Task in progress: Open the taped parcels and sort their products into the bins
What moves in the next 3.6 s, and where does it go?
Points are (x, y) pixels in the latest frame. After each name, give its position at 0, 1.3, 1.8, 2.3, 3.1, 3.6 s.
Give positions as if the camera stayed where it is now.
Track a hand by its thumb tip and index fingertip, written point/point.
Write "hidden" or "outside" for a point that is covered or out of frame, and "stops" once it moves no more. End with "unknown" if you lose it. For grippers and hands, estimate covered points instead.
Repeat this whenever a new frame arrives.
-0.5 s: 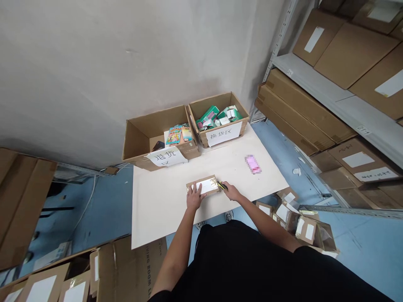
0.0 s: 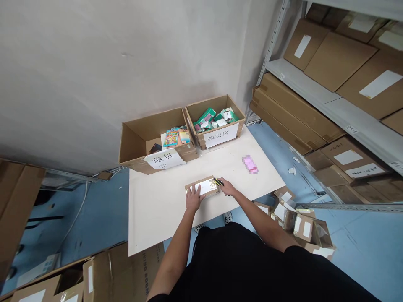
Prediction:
yellow and black utility knife: (219, 182) (220, 182) (223, 188) (218, 177) (226, 174) (224, 182)
right hand: (219, 186)/(217, 180) (220, 185)/(219, 180) (224, 191)/(221, 185) (211, 184)/(219, 173) (218, 188)/(225, 172) (226, 185)/(223, 179)

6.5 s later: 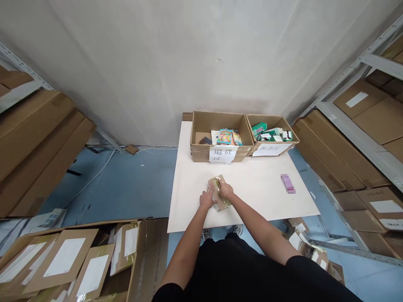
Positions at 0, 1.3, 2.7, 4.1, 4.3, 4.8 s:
small taped cardboard parcel: (219, 193) (242, 188) (247, 190) (243, 187) stops
yellow and black utility knife: (219, 185) (261, 186) (254, 174) (263, 183) stops
left hand: (218, 202)/(214, 185) (241, 194)/(240, 186) (243, 196)/(237, 192) (244, 194)/(240, 187) stops
right hand: (219, 190)/(218, 180) (261, 186)/(260, 181) (250, 179)/(256, 171) (265, 186)/(261, 181) stops

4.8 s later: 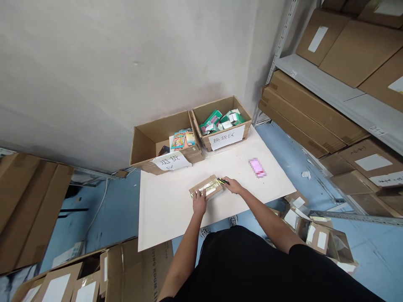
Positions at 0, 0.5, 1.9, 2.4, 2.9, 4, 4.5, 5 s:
small taped cardboard parcel: (207, 189) (207, 191) (192, 198) (192, 201) (193, 202) (190, 205) (188, 205) (182, 204)
yellow and black utility knife: (224, 182) (225, 184) (242, 184) stops
clear plastic packing cushion: hidden hidden hidden (192, 201) (194, 203) (190, 204) (188, 204) (182, 207)
left hand: (206, 198)/(204, 190) (206, 200)/(205, 191) (186, 203)/(183, 201) (179, 204)/(176, 196) (180, 206)/(184, 200) (182, 215)/(186, 215) (186, 227)/(186, 223) (181, 224)/(182, 223)
right hand: (226, 185)/(222, 180) (226, 188)/(222, 184) (196, 193)/(199, 180) (196, 201)/(203, 187) (198, 200)/(205, 187) (201, 196)/(203, 190) (193, 196)/(191, 184) (180, 205)/(178, 197)

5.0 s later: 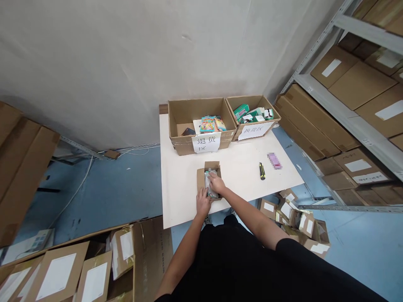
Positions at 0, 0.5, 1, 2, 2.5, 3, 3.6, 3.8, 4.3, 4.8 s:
small taped cardboard parcel: (212, 183) (212, 183) (210, 184) (209, 181) (204, 180) (196, 180) (193, 181) stops
green and white product box: hidden (211, 177) (211, 175) (211, 171) (221, 160) (226, 173) (228, 174) (228, 173) (231, 168) (232, 166)
clear plastic packing cushion: (212, 185) (213, 190) (210, 189) (209, 187) (204, 180) (197, 180) (196, 176) (194, 173) (195, 178) (195, 178)
left hand: (211, 200)/(211, 199) (213, 201)/(214, 192) (212, 201)/(214, 198) (209, 198)/(211, 196) (204, 195)/(205, 196) (194, 197)/(196, 196) (198, 184)/(198, 174) (205, 181)/(206, 171) (231, 173)/(231, 167) (228, 154)/(227, 156)
right hand: (211, 183)/(207, 176) (215, 185)/(210, 183) (207, 174)/(208, 173) (212, 169)/(211, 162) (225, 158)/(225, 149) (227, 174)/(226, 169) (230, 178)/(232, 168) (231, 178)/(231, 167) (236, 170)/(233, 161) (231, 168)/(231, 159)

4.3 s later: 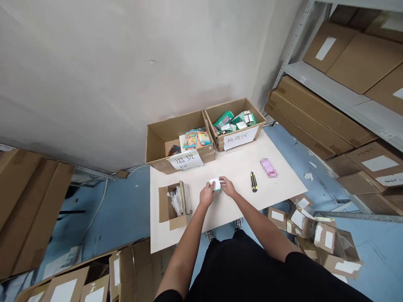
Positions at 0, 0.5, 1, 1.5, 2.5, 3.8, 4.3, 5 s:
green and white product box: (215, 185) (215, 184) (214, 184) (216, 187) (214, 191) (235, 193) stops
pale blue tumbler: hidden hidden hidden (214, 186) (214, 171) (189, 174) (198, 176) (216, 168)
left hand: (214, 192)/(215, 184) (207, 172)/(208, 174) (205, 175)/(206, 171) (211, 186)/(211, 179) (216, 189)/(207, 171) (190, 174)/(175, 151) (197, 173)/(186, 152) (219, 166)/(204, 151)
right hand: (221, 186)/(218, 177) (215, 185)/(215, 175) (214, 189)/(212, 179) (221, 184)/(215, 180) (213, 168)/(214, 159) (186, 194)/(205, 162) (192, 194)/(208, 165) (217, 180)/(224, 155)

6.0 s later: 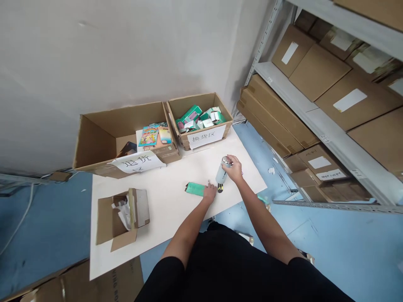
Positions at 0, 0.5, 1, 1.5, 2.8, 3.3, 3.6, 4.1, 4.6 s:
green and white product box: (197, 190) (190, 186) (184, 189) (178, 192) (177, 190) (180, 190) (182, 190) (181, 190) (178, 191)
pale blue tumbler: (224, 170) (196, 175) (173, 186) (178, 191) hidden hidden hidden hidden hidden
left hand: (217, 195)/(219, 187) (189, 194)/(188, 181) unknown
right hand: (223, 164)/(225, 155) (201, 168)/(203, 159) (177, 184)/(177, 176) (179, 196)/(177, 187) (183, 195)/(185, 189) (182, 184)/(185, 179) (183, 188)/(185, 183) (183, 187)/(186, 185) (181, 188)/(181, 185)

